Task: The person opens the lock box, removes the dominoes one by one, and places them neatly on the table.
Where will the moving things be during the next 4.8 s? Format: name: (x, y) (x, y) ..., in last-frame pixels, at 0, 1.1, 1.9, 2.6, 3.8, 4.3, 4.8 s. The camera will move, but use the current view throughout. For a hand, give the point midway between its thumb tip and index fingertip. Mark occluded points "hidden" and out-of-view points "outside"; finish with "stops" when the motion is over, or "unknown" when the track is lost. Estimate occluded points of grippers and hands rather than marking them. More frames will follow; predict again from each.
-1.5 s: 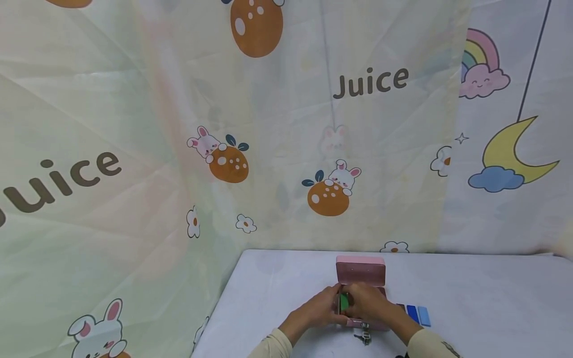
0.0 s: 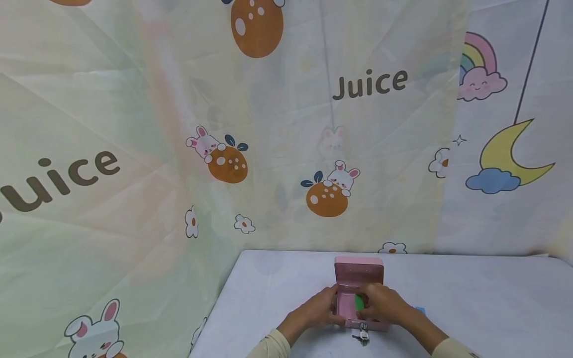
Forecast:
green domino: (359, 303) (365, 303) (372, 302) (379, 301) (389, 302) (396, 304) (402, 303)
right hand: (358, 309) (365, 310) (371, 308) (379, 307) (391, 309) (396, 311) (402, 311)

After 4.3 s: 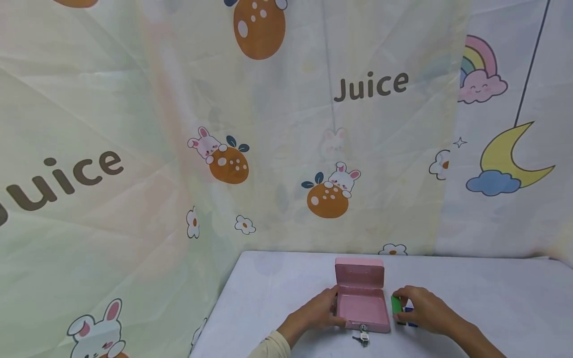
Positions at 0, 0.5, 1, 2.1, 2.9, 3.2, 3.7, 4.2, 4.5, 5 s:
green domino: (397, 305) (403, 305) (411, 308) (423, 310) (436, 314) (436, 316) stops
right hand: (396, 313) (402, 312) (410, 315) (423, 318) (435, 323) (436, 324) stops

